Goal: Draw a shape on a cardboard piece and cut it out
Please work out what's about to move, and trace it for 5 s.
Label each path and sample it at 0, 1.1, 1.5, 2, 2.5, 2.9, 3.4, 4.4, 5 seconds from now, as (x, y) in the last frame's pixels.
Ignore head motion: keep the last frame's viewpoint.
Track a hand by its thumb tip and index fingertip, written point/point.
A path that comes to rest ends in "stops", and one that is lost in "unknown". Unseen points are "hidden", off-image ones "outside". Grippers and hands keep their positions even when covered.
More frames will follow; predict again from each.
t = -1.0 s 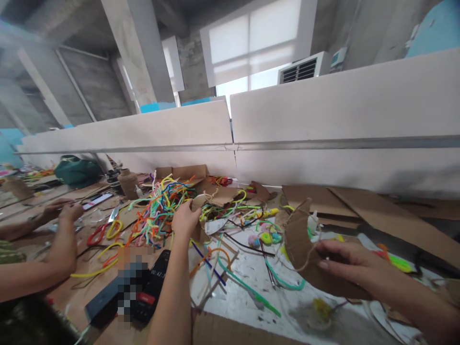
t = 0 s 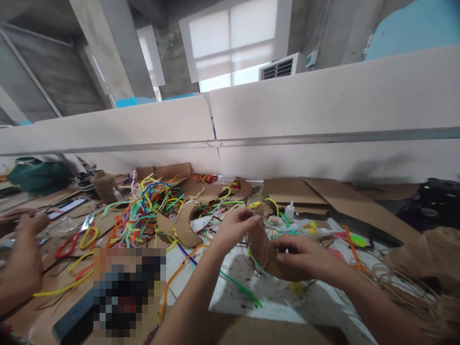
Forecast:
cardboard crescent with twine: (264, 257) (228, 237) (196, 229) (192, 234) (169, 232) stops
twine-wrapped star: hidden hidden hidden hidden hidden hidden hidden (242, 205) (213, 197)
left hand: (262, 218)/(258, 222) (220, 210)/(224, 208) (183, 205)/(180, 196) (188, 198)/(187, 191) (221, 207)/(219, 194) (207, 204)/(208, 203) (205, 204)/(203, 197) (241, 209)/(242, 210) (219, 200)/(217, 202)
right hand: (275, 257)/(268, 256) (274, 240)/(266, 237) (240, 210)/(240, 207) (227, 193)/(228, 190) (222, 191)/(222, 193) (223, 204)/(225, 200) (232, 203)/(234, 198) (255, 216)/(253, 213) (262, 211)/(261, 211)

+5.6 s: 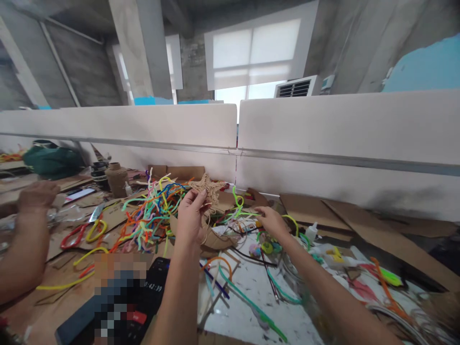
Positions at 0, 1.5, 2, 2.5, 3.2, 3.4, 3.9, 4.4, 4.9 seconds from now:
pointed cardboard scrap: (257, 197) (257, 197) (257, 197) (251, 199) (271, 178) (282, 177) (278, 197) stops
flat cardboard piece: (226, 200) (226, 200) (223, 194) (223, 197) (223, 197) (223, 197) (223, 197) (223, 197) (216, 184)
right hand: (253, 214)/(254, 209) (240, 208)/(240, 205) (223, 205)/(224, 201) (251, 203)/(253, 199) (272, 184)/(274, 181) (274, 184)/(279, 176) (255, 205)/(257, 201) (251, 203)/(253, 200) (226, 189)/(227, 187)

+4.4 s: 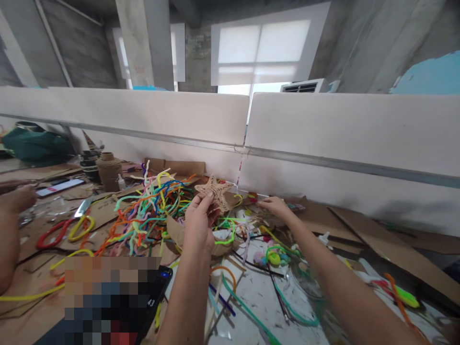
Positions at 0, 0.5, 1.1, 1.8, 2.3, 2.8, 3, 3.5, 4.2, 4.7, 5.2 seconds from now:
twine-wrapped star: (213, 193) (212, 191) (212, 189) (214, 189) (213, 190) (207, 189) (195, 186) (187, 184) (183, 182) (184, 182) (204, 188)
twine-wrapped star: hidden hidden hidden hidden hidden hidden hidden hidden hidden (233, 200) (263, 201)
flat cardboard piece: (231, 199) (225, 184) (231, 194) (231, 196) (231, 196) (223, 178) (221, 176) (217, 192) (219, 191) (225, 194) (225, 194)
left hand: (219, 194)/(207, 200) (216, 193)/(205, 199) (216, 193)/(204, 200) (218, 193)/(205, 199) (216, 192)/(205, 198) (210, 191)/(200, 197) (196, 188)/(189, 195) (186, 188)/(182, 190) (182, 186)/(178, 191) (184, 188)/(180, 190) (205, 191)/(199, 197)
right hand: (255, 206)/(257, 203) (229, 189)/(230, 186) (234, 203)/(235, 200) (259, 187)/(260, 187) (253, 199)/(254, 197) (221, 191)/(221, 188) (218, 187)/(218, 184) (213, 202)/(213, 201) (219, 205)/(220, 201) (234, 200)/(235, 197) (263, 200)/(260, 197)

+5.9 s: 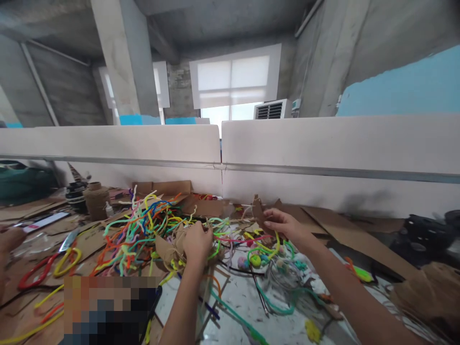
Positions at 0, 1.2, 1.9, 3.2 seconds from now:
twine-wrapped star: (204, 228) (218, 246) stops
twine-wrapped star: (258, 212) (275, 237) (276, 238) (265, 291)
left hand: (210, 227)/(209, 230) (286, 245)/(272, 241) (272, 241)/(265, 236) (269, 297)/(254, 278)
right hand: (261, 223)/(259, 218) (301, 243)/(292, 232) (293, 246)/(286, 233) (275, 274)/(273, 272)

